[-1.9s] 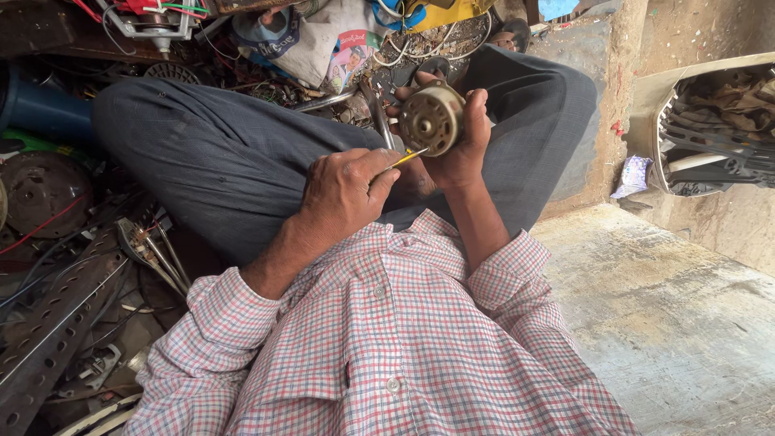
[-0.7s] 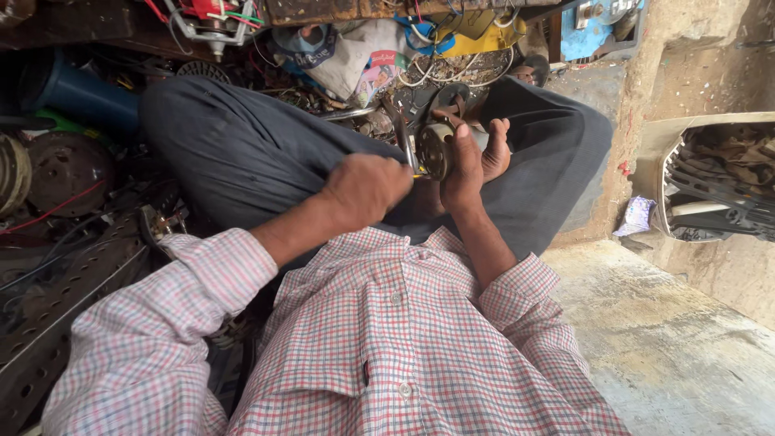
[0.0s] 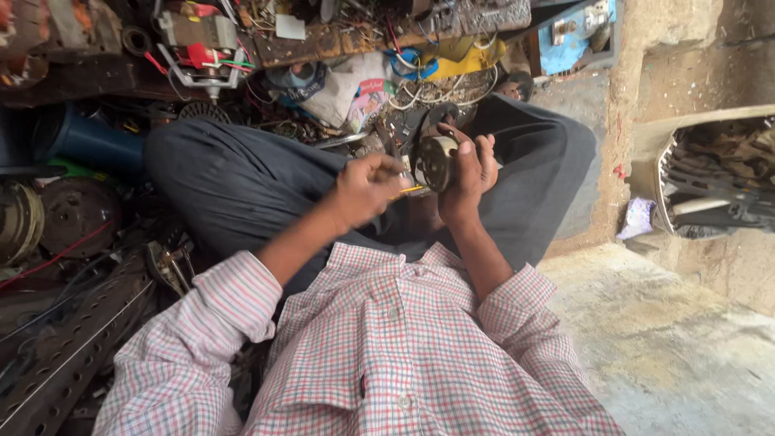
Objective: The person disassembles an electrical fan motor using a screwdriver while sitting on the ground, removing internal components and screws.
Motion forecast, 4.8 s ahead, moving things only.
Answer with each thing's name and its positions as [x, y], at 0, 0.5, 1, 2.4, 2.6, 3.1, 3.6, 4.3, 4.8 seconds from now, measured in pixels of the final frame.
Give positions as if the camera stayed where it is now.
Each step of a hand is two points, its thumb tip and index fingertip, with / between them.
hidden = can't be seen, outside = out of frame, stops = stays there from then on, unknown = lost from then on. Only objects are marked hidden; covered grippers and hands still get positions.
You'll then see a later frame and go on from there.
round metal motor end cover: [435, 163] [437, 156] [434, 151] [432, 155] [432, 155] [426, 153] [422, 139] [403, 128] [407, 132]
small yellow screwdriver: [406, 190] [410, 183] [367, 160] [379, 160] [377, 158] [393, 152] [384, 162] [367, 157] [358, 141]
left hand: [404, 189]/[404, 184] [404, 196]/[408, 179] [377, 164]/[373, 147] [383, 165]/[379, 141] [381, 159]/[378, 144] [399, 159]/[398, 146] [414, 168]/[403, 131] [384, 137]/[389, 138] [381, 136]/[383, 125]
right hand: [466, 145]/[459, 135] [466, 140]/[454, 133] [484, 124]/[422, 115] [483, 121]/[417, 117] [481, 121]/[412, 121] [473, 123]/[410, 119] [466, 129]/[424, 110] [420, 142]/[430, 117] [422, 144]/[432, 125]

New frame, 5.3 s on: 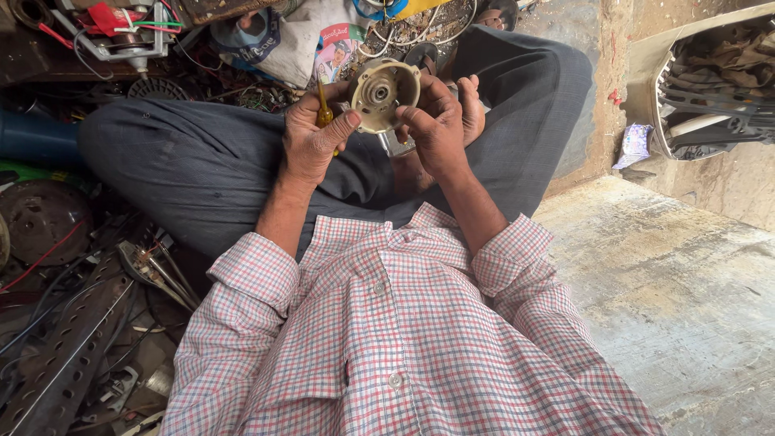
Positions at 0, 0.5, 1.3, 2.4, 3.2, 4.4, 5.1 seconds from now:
round metal motor end cover: [384, 94] [383, 89] [417, 108] [404, 104] [407, 113] [404, 114] [401, 115]
small yellow screwdriver: [325, 115] [328, 118] [370, 120] [356, 129] [344, 135] [341, 134] [359, 121]
left hand: [356, 116]/[353, 89] [373, 120]/[361, 89] [361, 141]/[359, 111] [353, 124]/[355, 134] [358, 138]/[349, 122] [355, 138]/[346, 124] [374, 119]/[370, 105]
right hand: [401, 110]/[405, 80] [411, 100]/[407, 73] [458, 84]/[403, 60] [407, 113]/[398, 72] [403, 123]/[399, 76] [402, 121]/[397, 79] [433, 87]/[391, 75]

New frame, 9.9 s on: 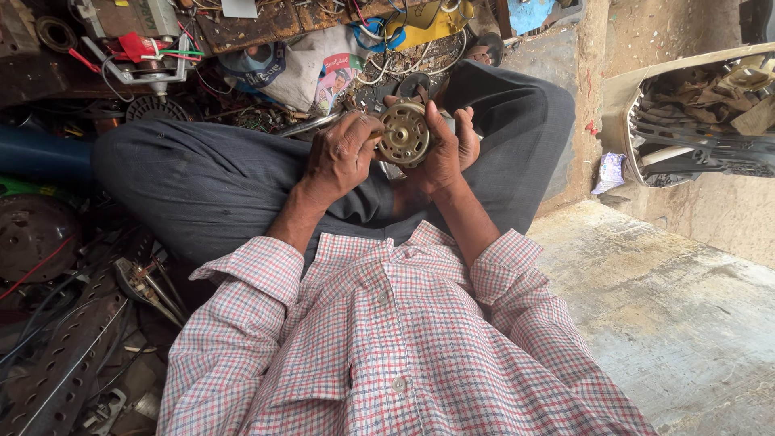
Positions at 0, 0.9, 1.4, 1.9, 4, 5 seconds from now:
small yellow screwdriver: hidden hidden hidden hidden outside [400, 146]
left hand: [380, 138]/[379, 129] [379, 131]/[365, 134] [379, 137]/[379, 128] [373, 123]/[360, 125] outside [382, 161]/[389, 143]
right hand: [434, 105]/[391, 100] [429, 107]/[387, 102] [434, 106]/[394, 99] [430, 107]/[388, 102] [460, 100]/[402, 88] [447, 94]/[398, 79]

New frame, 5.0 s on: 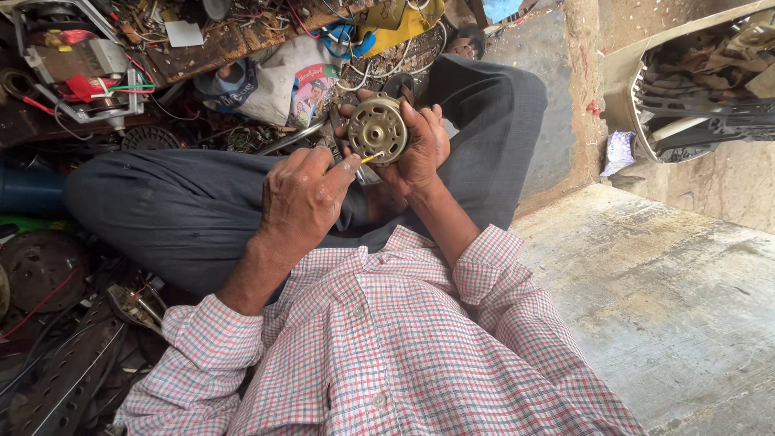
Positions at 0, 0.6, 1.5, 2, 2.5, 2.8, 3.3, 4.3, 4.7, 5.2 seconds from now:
small yellow screwdriver: [366, 160] [358, 161] [340, 168] [344, 166] [343, 166] [355, 162] [361, 161] [353, 164] [350, 168] [340, 168]
left hand: [349, 176]/[354, 158] [355, 171]/[346, 171] [345, 182]/[330, 166] [344, 156]/[324, 167] [350, 167]/[339, 162] [349, 179]/[347, 152] [345, 171]/[347, 157] [349, 166]/[332, 164] [344, 175]/[329, 169] [340, 172]/[331, 170]
right hand: [409, 102]/[361, 93] [399, 113]/[373, 94] [397, 120]/[375, 95] [394, 122]/[375, 95] [403, 111]/[373, 94] [417, 98]/[371, 89] [406, 107]/[373, 90] [393, 120]/[373, 94] [387, 124]/[370, 95] [386, 126]/[370, 96]

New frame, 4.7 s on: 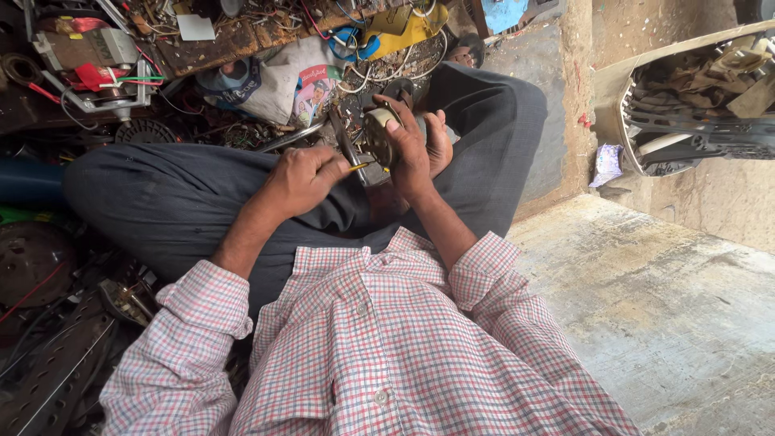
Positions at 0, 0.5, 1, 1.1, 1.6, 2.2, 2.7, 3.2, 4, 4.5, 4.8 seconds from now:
small yellow screwdriver: [356, 167] [346, 167] [340, 172] [339, 169] [359, 166] hidden hidden hidden hidden hidden hidden
left hand: [350, 174]/[335, 167] [346, 171]/[336, 169] [350, 179]/[341, 170] [347, 175]/[338, 168] [353, 174]/[336, 170] [374, 167]/[379, 150] [381, 161]/[382, 151] [388, 154]/[376, 156] stops
right hand: [394, 125]/[378, 96] [394, 127]/[379, 97] [394, 126]/[379, 97] [393, 126]/[378, 97] [398, 123]/[379, 97] [409, 108]/[367, 102] [405, 110]/[367, 104] [406, 114]/[371, 107] [407, 113]/[373, 107] [412, 115]/[391, 106] [409, 116]/[380, 107]

